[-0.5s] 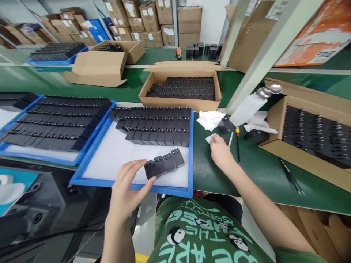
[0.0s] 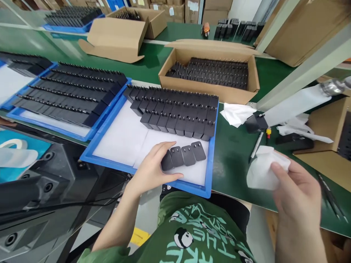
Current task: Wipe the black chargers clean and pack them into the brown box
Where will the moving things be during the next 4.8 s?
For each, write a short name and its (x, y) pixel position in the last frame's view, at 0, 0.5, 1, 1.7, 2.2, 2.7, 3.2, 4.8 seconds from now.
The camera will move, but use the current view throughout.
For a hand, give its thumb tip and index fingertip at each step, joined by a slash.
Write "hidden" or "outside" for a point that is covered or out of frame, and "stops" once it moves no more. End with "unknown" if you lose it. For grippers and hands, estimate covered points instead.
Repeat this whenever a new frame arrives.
row of four black chargers: (183, 156) (188, 156) (237, 190) (254, 186) (253, 188) (258, 188) stops
small white wiping cloth: (265, 169) (212, 155) (269, 208) (295, 185) stops
black tweezers: (331, 197) (331, 197) (331, 197) (332, 194) outside (335, 229) (334, 234) hidden
left hand: (179, 174)/(175, 144) (186, 165)/(182, 144) (234, 191)/(241, 177) (264, 202)/(268, 177) (260, 195)/(259, 176) (258, 192)/(260, 176) (260, 193)/(260, 176) (260, 193)/(258, 175)
right hand: (272, 163)/(271, 157) (203, 162)/(201, 137) (252, 200)/(250, 173) (334, 195)/(335, 188) outside (292, 211)/(302, 205) (289, 214)/(293, 211) unknown

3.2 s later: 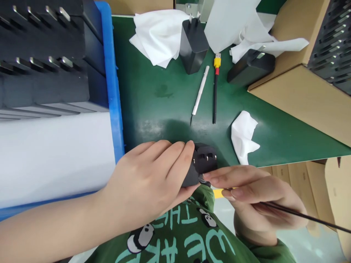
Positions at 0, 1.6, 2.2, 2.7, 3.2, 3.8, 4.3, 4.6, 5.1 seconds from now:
row of four black chargers: (195, 164) (195, 163) (195, 163) (173, 163) (173, 163) (171, 156) stops
black tweezers: (277, 206) hidden hidden (308, 200) (336, 190) (285, 184) (284, 180) stops
left hand: (193, 175)/(193, 148) (193, 174)/(190, 148) (193, 176)/(192, 148) (188, 193)/(188, 194) (194, 239)/(202, 210) (185, 206)/(207, 192) stops

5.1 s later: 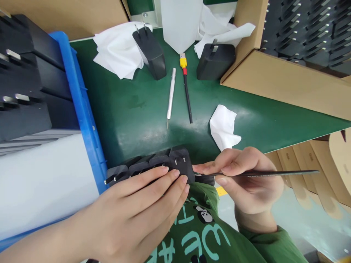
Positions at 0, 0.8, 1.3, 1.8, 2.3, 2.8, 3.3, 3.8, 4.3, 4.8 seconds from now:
row of four black chargers: (152, 164) (153, 164) (161, 172) stops
black tweezers: (258, 173) (280, 169) (273, 160) (234, 161) (220, 165) (219, 167) (226, 142) (268, 146) (269, 144) (266, 143)
left hand: (160, 215)/(186, 194) (173, 217)/(195, 197) (177, 252)/(187, 215) (177, 232)/(195, 206) (173, 217)/(194, 205) (174, 221)/(195, 204) (151, 211)/(167, 198) (146, 169)/(168, 156) (147, 170)/(167, 164) (144, 168)/(166, 162)
right hand: (216, 179)/(227, 173) (242, 168)/(258, 165) (248, 157)/(264, 151) (194, 170)/(202, 159) (190, 164)/(193, 164) (190, 166)/(192, 163) (216, 143)/(236, 130) (256, 145)/(281, 140) (259, 142)/(278, 137) (256, 140)/(276, 138)

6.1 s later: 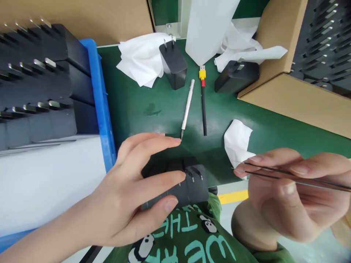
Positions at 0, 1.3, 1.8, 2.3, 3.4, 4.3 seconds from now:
black tweezers: (299, 179) (273, 185) (243, 202) (243, 262) outside (221, 259)
left hand: (163, 189)/(182, 179) (113, 191)/(56, 150) (156, 220)/(148, 172) (139, 214)/(147, 228) (148, 205)/(144, 207) (136, 215)/(152, 228)
right hand: (282, 175)/(303, 174) (244, 176)/(267, 180) (221, 177)/(219, 184) (207, 228)/(209, 235) (172, 241)/(162, 255) (185, 239)/(181, 247)

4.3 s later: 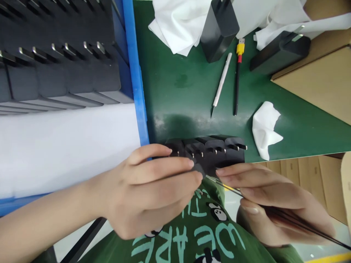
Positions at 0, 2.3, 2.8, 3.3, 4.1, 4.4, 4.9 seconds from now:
row of four black chargers: (205, 153) (205, 153) (205, 153) (204, 159) (203, 162) (205, 162) (207, 159)
small white wiping cloth: (266, 129) (266, 129) (266, 129) (245, 131) (200, 135) (198, 135) (218, 116)
black tweezers: (277, 212) hidden (226, 93) stops
left hand: (174, 179)/(195, 190) (187, 221)/(197, 206) (194, 187)/(190, 143) (200, 178)/(193, 144) (196, 172)/(191, 144) (197, 170)/(194, 140) (198, 175)/(194, 138)

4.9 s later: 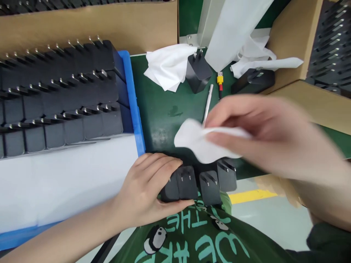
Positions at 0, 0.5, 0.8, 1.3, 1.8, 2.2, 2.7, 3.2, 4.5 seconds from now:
small white wiping cloth: (206, 141) (256, 137) stops
left hand: (192, 197)/(185, 164) (194, 210)/(177, 154) (193, 191)/(190, 168) unknown
right hand: (214, 139)/(221, 143) (231, 200)/(244, 154) (199, 201)/(202, 166) unknown

